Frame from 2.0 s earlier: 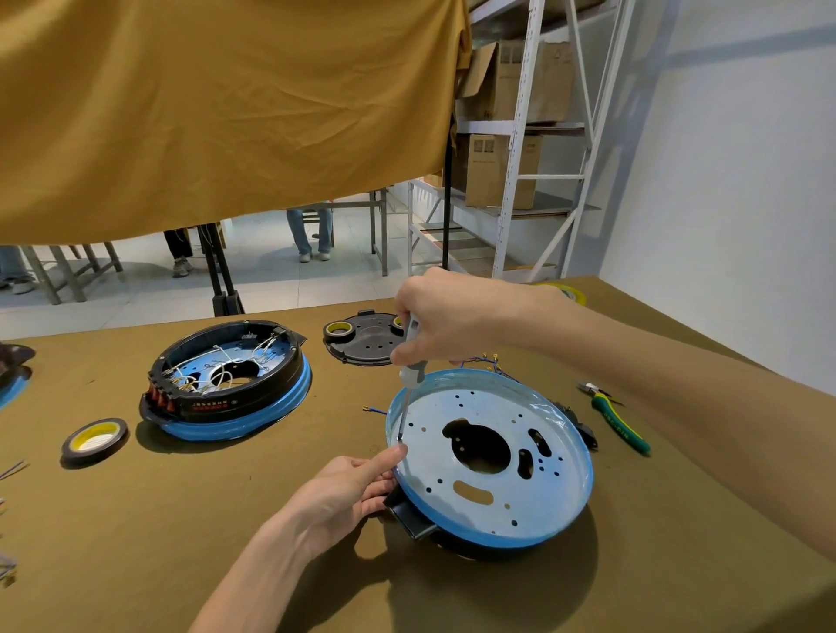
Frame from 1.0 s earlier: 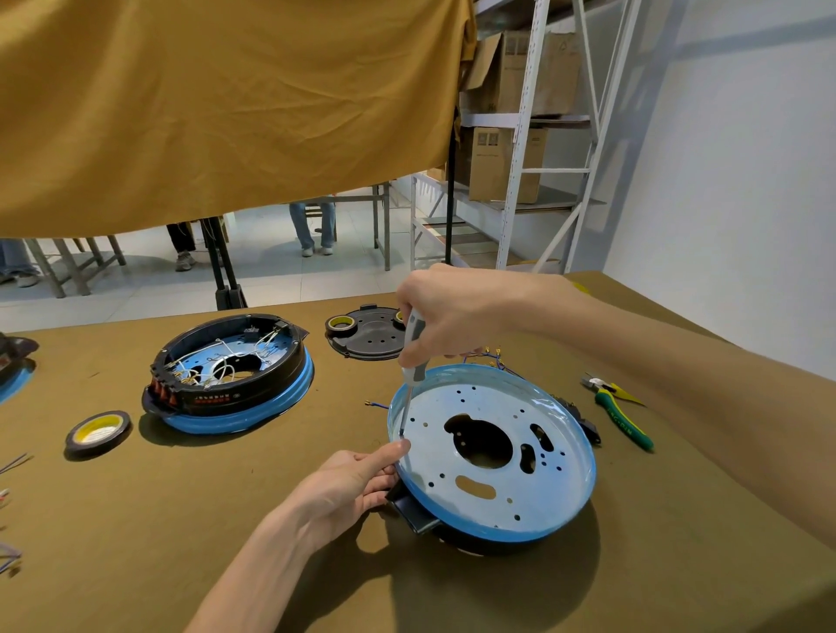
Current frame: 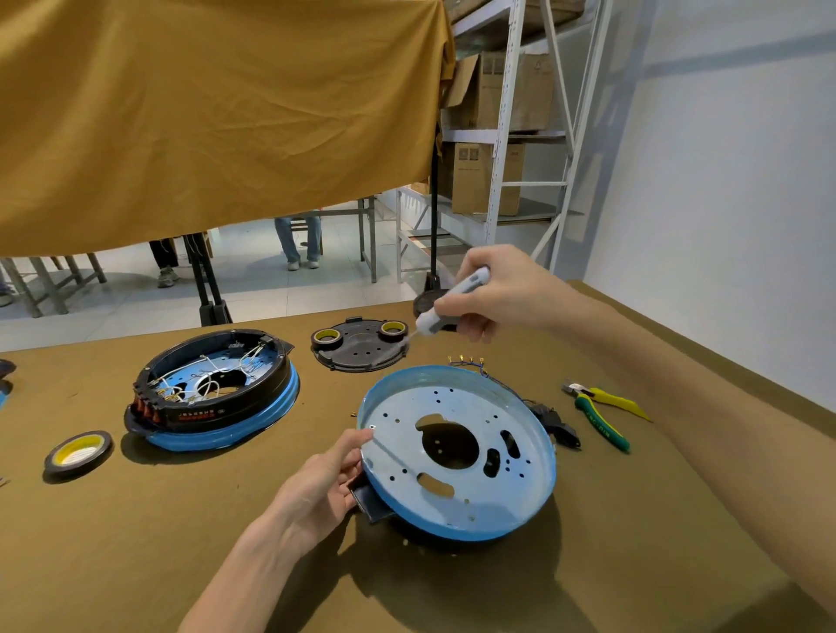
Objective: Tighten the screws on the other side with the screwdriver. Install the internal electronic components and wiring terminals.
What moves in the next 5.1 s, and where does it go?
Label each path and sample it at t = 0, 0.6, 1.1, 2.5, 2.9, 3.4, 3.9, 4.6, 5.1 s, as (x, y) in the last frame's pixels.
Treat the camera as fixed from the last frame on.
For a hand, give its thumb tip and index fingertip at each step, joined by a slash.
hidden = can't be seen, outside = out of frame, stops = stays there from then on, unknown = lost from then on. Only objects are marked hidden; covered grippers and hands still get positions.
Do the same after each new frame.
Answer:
grey-handled screwdriver: (434, 317) (510, 439) (515, 457) stops
round blue and black housing without wires: (455, 454) (386, 405) (438, 410) (417, 463) (416, 464) (415, 465) (419, 473) stops
left hand: (379, 441)/(371, 448) (324, 369)/(323, 364) (437, 476)/(441, 386) (349, 439)/(358, 452) (349, 437)/(350, 437) (348, 439)/(351, 412) (352, 429)/(345, 409) (352, 401)/(369, 396) (352, 401)/(370, 399)
right hand: (439, 308)/(458, 297) (505, 445)/(520, 440) (500, 355)/(482, 381) (485, 429)/(492, 420) (477, 427)/(489, 423) (482, 412)/(482, 409) (475, 412)/(473, 415) (477, 412)/(474, 414) (472, 414)/(478, 419)

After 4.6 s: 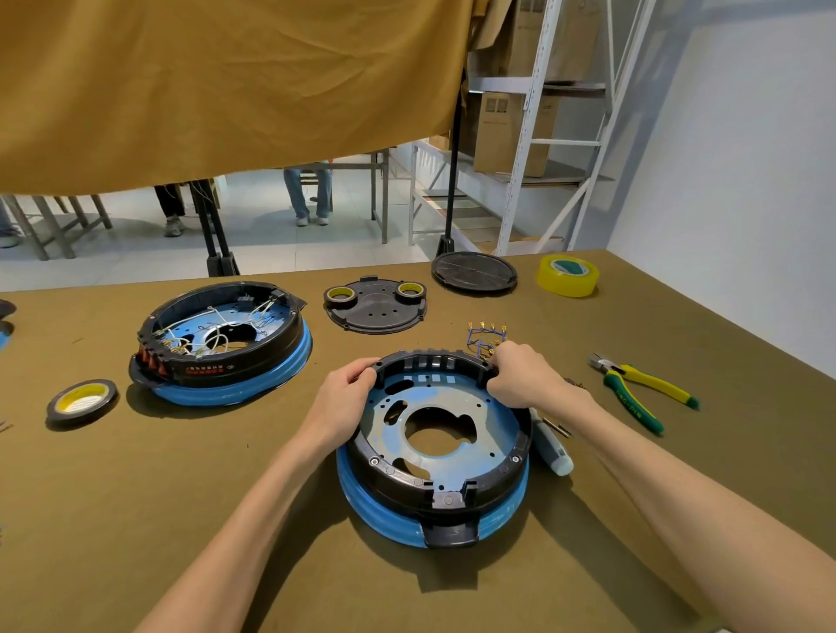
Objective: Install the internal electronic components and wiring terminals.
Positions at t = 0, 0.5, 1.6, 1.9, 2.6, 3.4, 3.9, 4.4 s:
left hand: (370, 364)/(388, 360) (370, 365)/(390, 363) (500, 427)/(494, 368) (495, 427)/(488, 364) (481, 412)/(474, 354) (479, 412)/(473, 355) (475, 381)/(488, 346) (463, 377)/(481, 352)
right hand: (501, 384)/(497, 386) (496, 386)/(502, 391) (562, 411)/(557, 412) (543, 371)/(545, 374) (493, 356)/(475, 360) (490, 359)/(478, 357) (494, 362)/(484, 358) (485, 362)/(477, 364)

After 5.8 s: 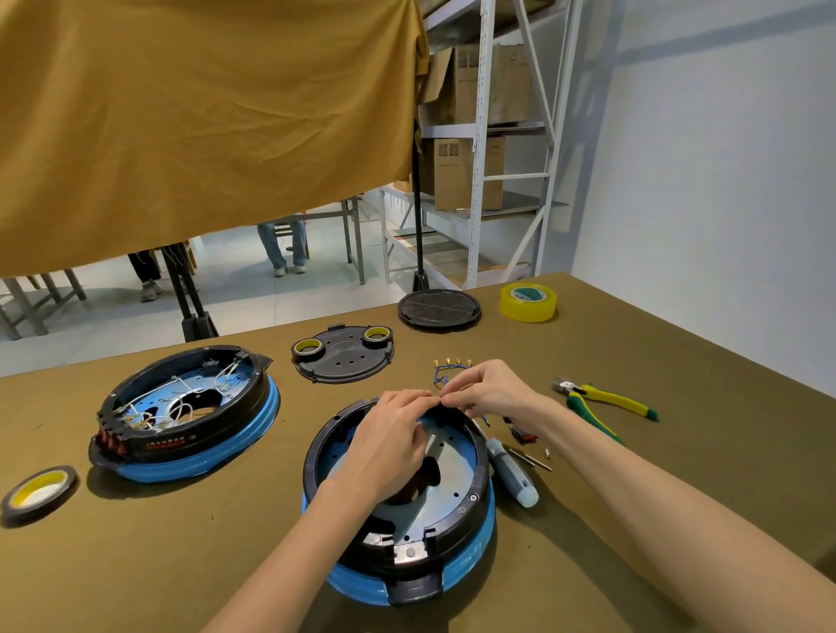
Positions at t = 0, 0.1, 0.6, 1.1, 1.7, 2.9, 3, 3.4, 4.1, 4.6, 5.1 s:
round blue and black housing without wires: (400, 495) (400, 495) (399, 494) (391, 502) (367, 489) (402, 461) (409, 465) (409, 462) (423, 463) (428, 464) (431, 464)
small metal screw: hidden hidden hidden hidden hidden hidden hidden hidden hidden (338, 430) (331, 447)
left hand: (420, 419)/(438, 391) (420, 420)/(438, 391) (422, 424)/(437, 393) (436, 415)/(444, 400) (458, 474)/(447, 405) (324, 433)/(325, 431) (332, 441)/(325, 454) (334, 439)/(331, 452) (326, 457)/(336, 472) (331, 458)/(342, 465) (329, 454)/(343, 467)
right hand: (443, 402)/(441, 401) (441, 403)/(440, 402) (443, 404)/(441, 402) (448, 439)/(457, 442) (444, 416)/(453, 451) (469, 392)/(457, 378) (463, 394)/(452, 386) (532, 432)/(523, 437) (452, 369)/(453, 360) (341, 426)/(340, 418) (334, 444)/(329, 441)

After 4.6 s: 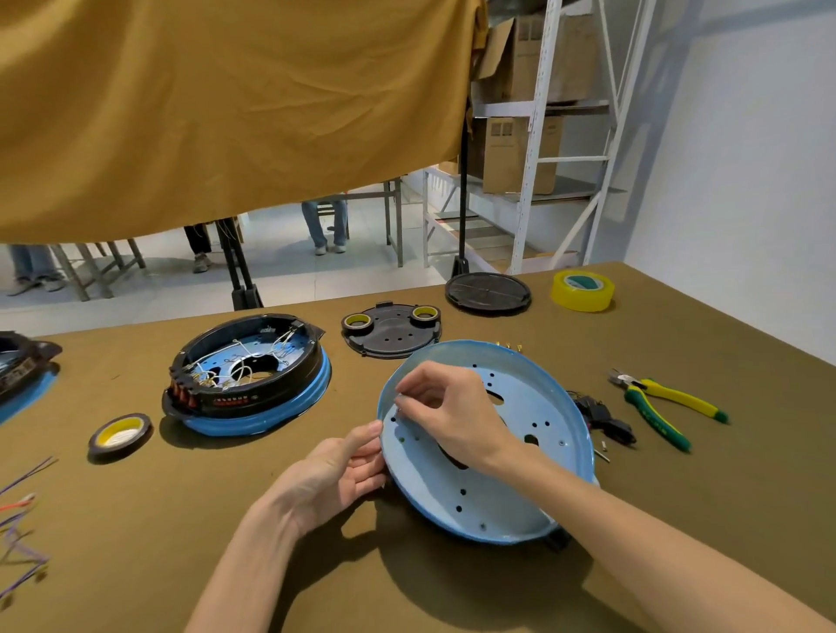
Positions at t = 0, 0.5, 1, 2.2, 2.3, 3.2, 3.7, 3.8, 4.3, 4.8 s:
small metal screw: (396, 402) (388, 418) (390, 418) (394, 418) (394, 419) (393, 415) (393, 415) (392, 419) (390, 421) (386, 424)
left hand: (388, 429)/(395, 437) (388, 424)/(396, 439) (396, 423)/(401, 448) (397, 422)/(405, 453) (397, 423)/(404, 453) (388, 413)/(392, 439) (396, 424)/(407, 454) (395, 424)/(403, 454) (395, 422)/(397, 449) (383, 411)/(387, 436)
right hand: (400, 398)/(399, 390) (392, 415)/(387, 412) (394, 410)/(393, 414) (395, 411)/(399, 419) (395, 413)/(398, 420) (436, 368)/(433, 373) (404, 405)/(399, 395) (395, 411)/(386, 406) (389, 411)/(396, 408) (496, 369)/(494, 371)

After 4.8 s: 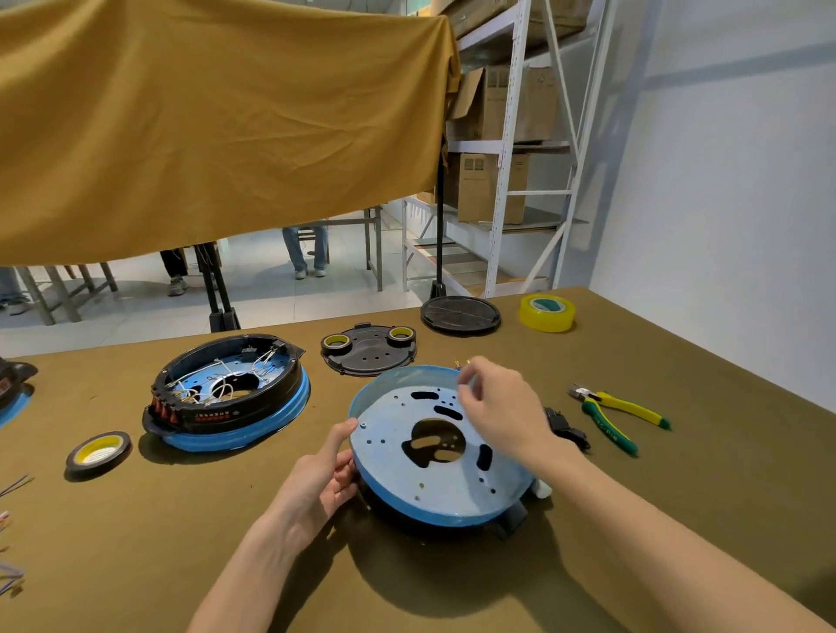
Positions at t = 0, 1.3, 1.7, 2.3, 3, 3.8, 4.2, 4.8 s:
grey-handled screwdriver: (541, 489) (424, 364) (409, 361) (392, 353) (371, 354) stops
left hand: (359, 420)/(363, 447) (360, 423)/(365, 451) (358, 421)/(369, 452) (363, 426)/(368, 457) (356, 426)/(375, 465) (357, 432)/(373, 460) (359, 432)/(374, 466) (360, 434)/(376, 470)
right hand: (462, 381)/(460, 383) (438, 342)/(450, 334) (422, 340)/(436, 329) (399, 333)/(410, 318) (348, 320)/(360, 298) (344, 329)/(353, 304) (365, 341)/(357, 304) (361, 336)/(361, 308)

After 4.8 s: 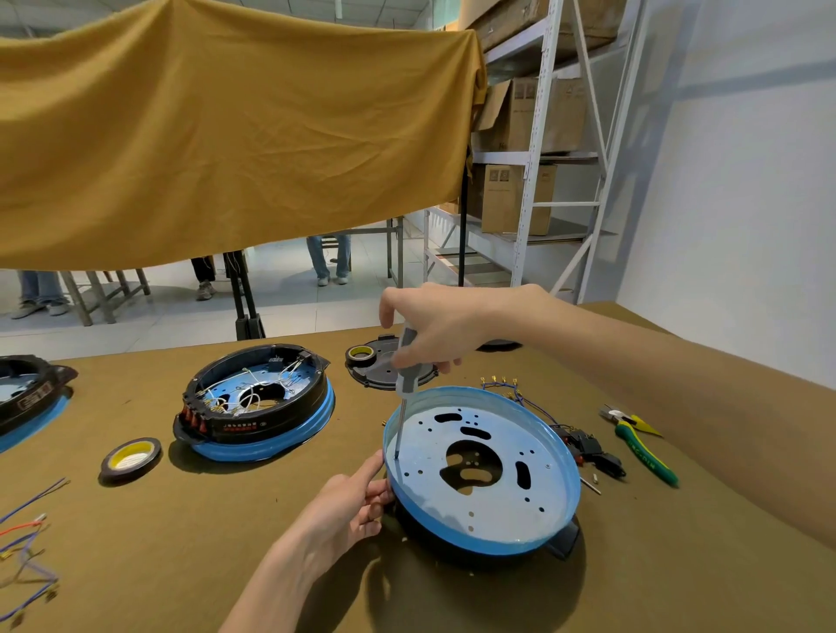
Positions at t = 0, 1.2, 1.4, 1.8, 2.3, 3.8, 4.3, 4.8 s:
grey-handled screwdriver: (406, 381) (403, 389) (407, 390) (405, 391) (407, 390) (417, 399) stops
left hand: (386, 452)/(401, 490) (389, 465)/(399, 508) (391, 463)/(400, 506) stops
right hand: (391, 354)/(391, 325) (378, 362)/(384, 328) (387, 361)/(391, 326) (389, 374)/(377, 329) (392, 371)/(378, 325) (419, 383)/(414, 354) (406, 382)/(411, 354) (408, 386)/(409, 359)

